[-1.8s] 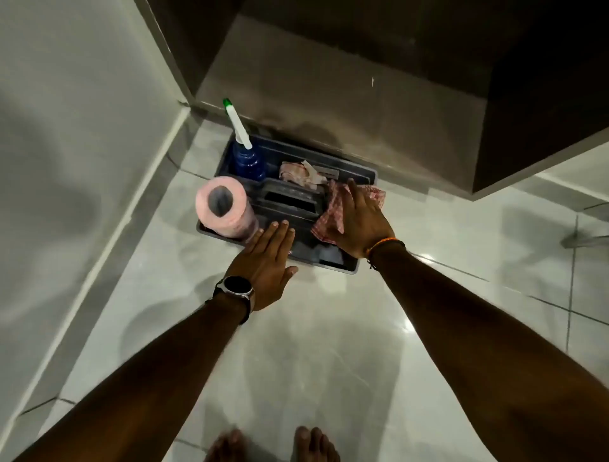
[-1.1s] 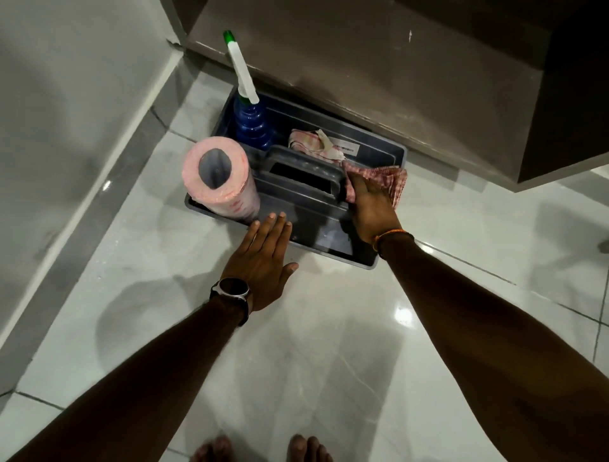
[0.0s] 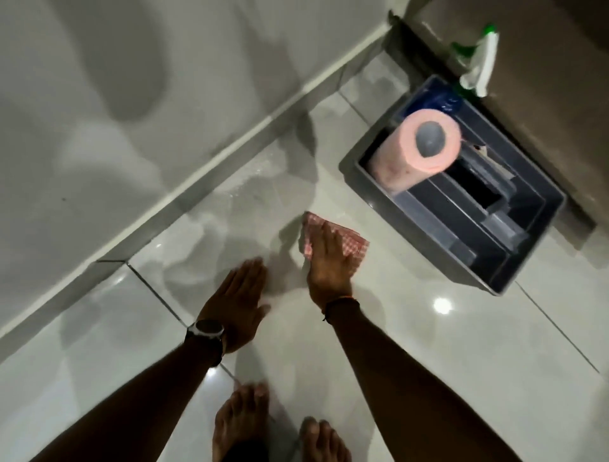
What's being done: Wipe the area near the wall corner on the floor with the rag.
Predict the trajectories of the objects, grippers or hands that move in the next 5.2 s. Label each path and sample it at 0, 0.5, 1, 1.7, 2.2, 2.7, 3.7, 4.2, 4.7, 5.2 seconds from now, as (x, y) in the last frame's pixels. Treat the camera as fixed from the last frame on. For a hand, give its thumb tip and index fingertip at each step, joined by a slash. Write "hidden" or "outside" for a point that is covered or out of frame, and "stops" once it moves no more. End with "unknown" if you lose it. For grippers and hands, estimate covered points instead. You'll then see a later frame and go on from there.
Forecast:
red and white checkered rag: (334, 243) (319, 154) (314, 156) (333, 134) (267, 195) (235, 216) (218, 231) (291, 178) (319, 153) (318, 148)
left hand: (268, 302)/(262, 266) (255, 311)/(256, 273) (256, 311)/(256, 274) (254, 311)/(257, 272) (257, 312)/(256, 272) (258, 312)/(254, 279) (256, 325)/(254, 288) (257, 316)/(257, 277) stops
right hand: (320, 257)/(318, 228) (286, 150)/(304, 134) (280, 155)/(295, 135) (299, 135)/(314, 120) (243, 212)/(248, 184) (212, 242)/(210, 212) (215, 268)/(196, 244) (272, 203)/(265, 177) (284, 163)/(296, 136) (282, 150)/(299, 128)

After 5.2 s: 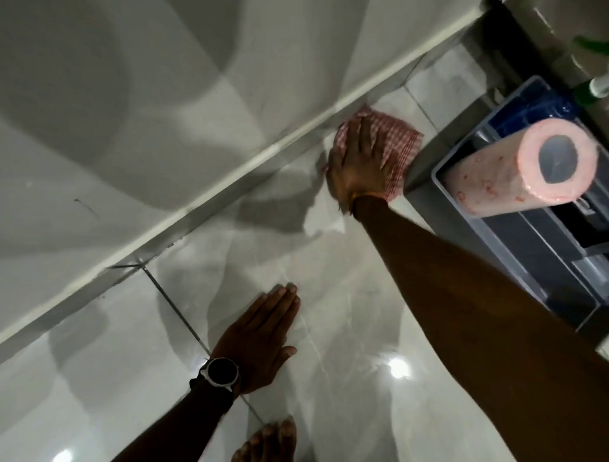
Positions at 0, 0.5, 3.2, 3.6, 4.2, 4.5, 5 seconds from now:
red and white checkered rag: (377, 151) (211, 263) (388, 144) (317, 189) (298, 190) (352, 157) (368, 235)
left hand: (292, 346)/(294, 298) (296, 348)/(285, 324) (296, 351)/(297, 302) (296, 351)/(297, 303) (296, 350)/(297, 301) (293, 348)/(297, 300) (337, 357)/(333, 300)
right hand: (335, 150)/(356, 125) (245, 314)/(236, 265) (345, 151)/(363, 120) (276, 201)/(287, 172) (282, 227)/(265, 200) (328, 182)/(315, 153) (386, 285)/(357, 249)

